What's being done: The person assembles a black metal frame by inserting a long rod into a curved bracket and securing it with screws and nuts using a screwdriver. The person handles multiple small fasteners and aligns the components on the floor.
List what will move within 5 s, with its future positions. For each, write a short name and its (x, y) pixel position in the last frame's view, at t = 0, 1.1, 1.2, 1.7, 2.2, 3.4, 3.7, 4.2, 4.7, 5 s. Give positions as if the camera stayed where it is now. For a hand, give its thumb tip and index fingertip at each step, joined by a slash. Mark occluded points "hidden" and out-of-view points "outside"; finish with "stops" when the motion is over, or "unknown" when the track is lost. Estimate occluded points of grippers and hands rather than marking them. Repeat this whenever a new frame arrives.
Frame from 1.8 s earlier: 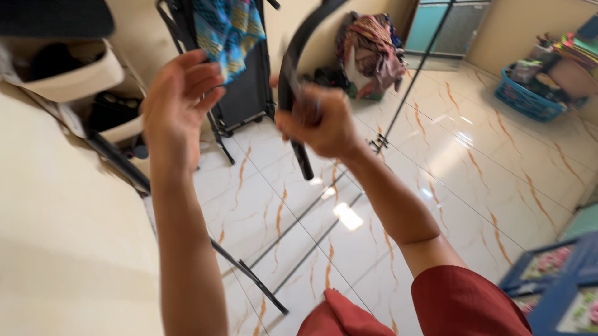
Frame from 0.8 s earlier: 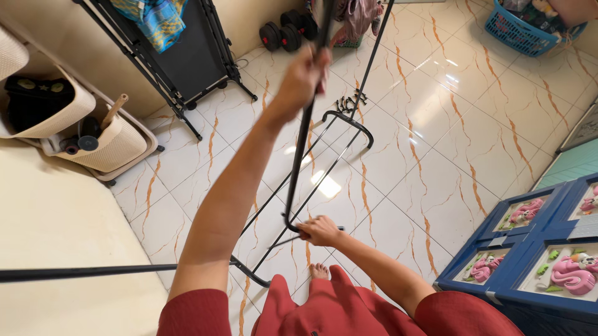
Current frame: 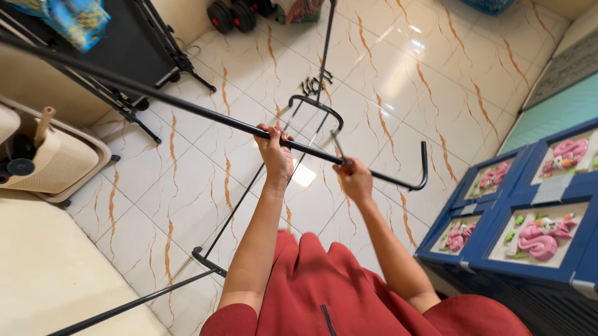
black rail with curved ends: (229, 121) (406, 82) (411, 72) (449, 16) outside (377, 67) (375, 66) (394, 42) stops
orange and black screwdriver: (343, 159) (478, 47) (483, 34) outside outside (396, 31) (395, 31) (409, 23) outside outside
left hand: (272, 127)/(269, 128) (331, 102)/(333, 103) (340, 94)/(341, 96) (388, 54)/(386, 60) (409, 34)/(407, 39) (370, 69)/(370, 72) (369, 70)/(371, 73) (389, 58)/(384, 59) (427, 41)/(416, 41) (458, 43)/(445, 41)
right hand: (335, 166)/(343, 159) (463, 67)/(467, 61) (470, 54)/(473, 48) outside outside (396, 38)/(395, 38) (394, 39)/(392, 37) (407, 30)/(398, 36) outside outside

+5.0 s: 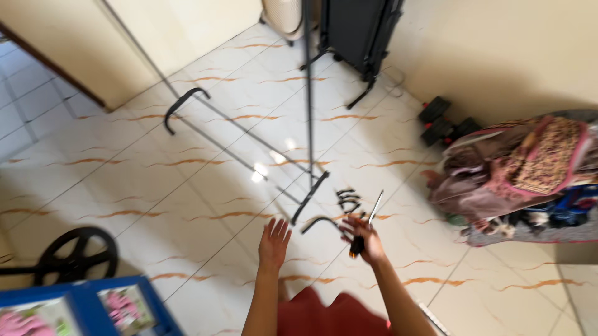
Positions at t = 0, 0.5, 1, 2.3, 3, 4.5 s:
black metal rack frame: (248, 149) (248, 149) (248, 149) (289, 180) (288, 181) (304, 165)
orange and black screwdriver: (364, 229) (330, 205) (332, 179) (321, 186) (325, 195) (325, 195)
left hand: (264, 224)/(274, 216) (245, 184)/(256, 179) (270, 153)/(279, 153) (302, 161)/(301, 162) (300, 158)/(299, 162) (234, 52)/(234, 41)
right hand: (354, 228)/(349, 213) (322, 199)/(322, 193) (325, 181)/(331, 178) (320, 193)/(325, 187) (302, 168)/(300, 164) (311, 143)/(309, 151)

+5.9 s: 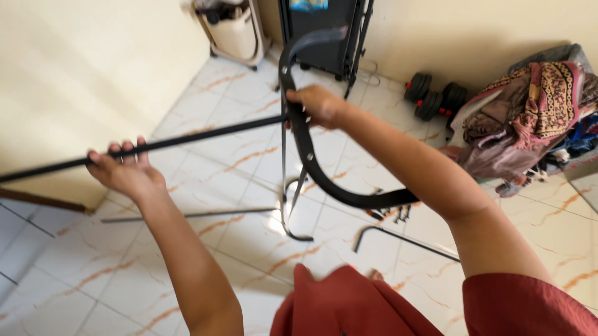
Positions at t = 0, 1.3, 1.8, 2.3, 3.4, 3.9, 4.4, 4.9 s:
black metal rack frame: (294, 121) (275, 125) (275, 125) (276, 124) (278, 125) (277, 123) (277, 123) (268, 122)
left hand: (90, 154)/(90, 150) (212, 109)/(228, 117) (212, 105)/(228, 110) (213, 103)/(228, 109) (214, 106)/(229, 112) (212, 104)/(229, 111) (212, 105)/(229, 111) (164, 133)/(164, 112)
right hand: (289, 89)/(287, 105) (287, 113)/(291, 112) (288, 110)/(288, 118) (288, 103)/(296, 115) (298, 125)/(298, 116) (300, 118)/(296, 116) (295, 117)/(293, 111) (285, 115)/(284, 107)

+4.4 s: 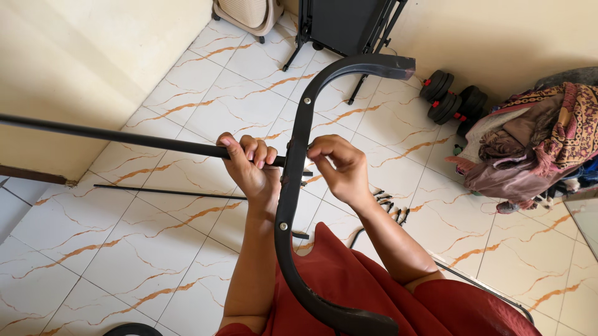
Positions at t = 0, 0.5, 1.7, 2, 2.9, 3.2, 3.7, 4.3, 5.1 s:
black metal rack frame: (293, 163) (283, 157) (302, 159) (303, 166) (292, 158) (290, 158) (290, 160) (295, 162) (297, 160)
left hand: (219, 139)/(238, 143) (159, 179)/(158, 146) (235, 150)/(239, 118) (237, 154)/(239, 124) (280, 126)/(276, 122) (277, 125)/(269, 116) (293, 143)/(276, 121) (297, 141)/(282, 130) (297, 141)/(283, 135)
right hand: (314, 156)/(313, 150) (303, 151)/(303, 143) (319, 149)/(320, 133) (319, 146)/(318, 135) (311, 145)/(311, 139) (310, 150)/(310, 145) (316, 159)/(313, 144) (324, 158)/(318, 141) (316, 153)/(314, 145)

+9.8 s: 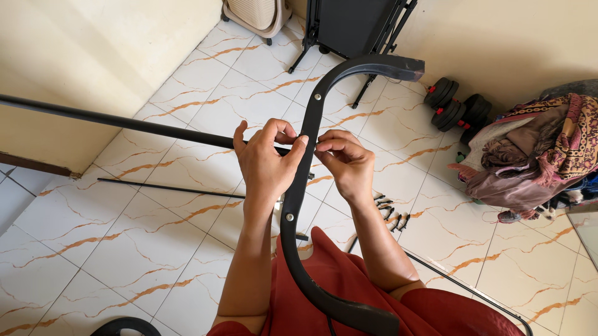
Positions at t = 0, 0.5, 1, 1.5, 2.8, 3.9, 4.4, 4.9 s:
black metal rack frame: (305, 157) (304, 157) (300, 158) (279, 161) (282, 157) (285, 153) (288, 150) (279, 158)
silver wing nut: (318, 146) (320, 143) (331, 150) (263, 133) (235, 154) (240, 155) (246, 147) (239, 183)
small black bolt: hidden hidden hidden hidden (275, 137) hidden (226, 143) (225, 178)
left hand: (305, 139)/(292, 140) (304, 138)/(291, 139) (301, 138)/(290, 138) (235, 111)/(249, 111) (187, 131)/(199, 92) (190, 135)/(204, 98) (198, 132)/(208, 95) (204, 154)/(215, 130)
right hand: (319, 154)/(321, 148) (319, 150)/(319, 141) (331, 143)/(335, 140) (272, 123)/(271, 119) (300, 149)/(263, 142) (255, 126)/(256, 129) (230, 134)/(210, 141) (280, 138)/(272, 137)

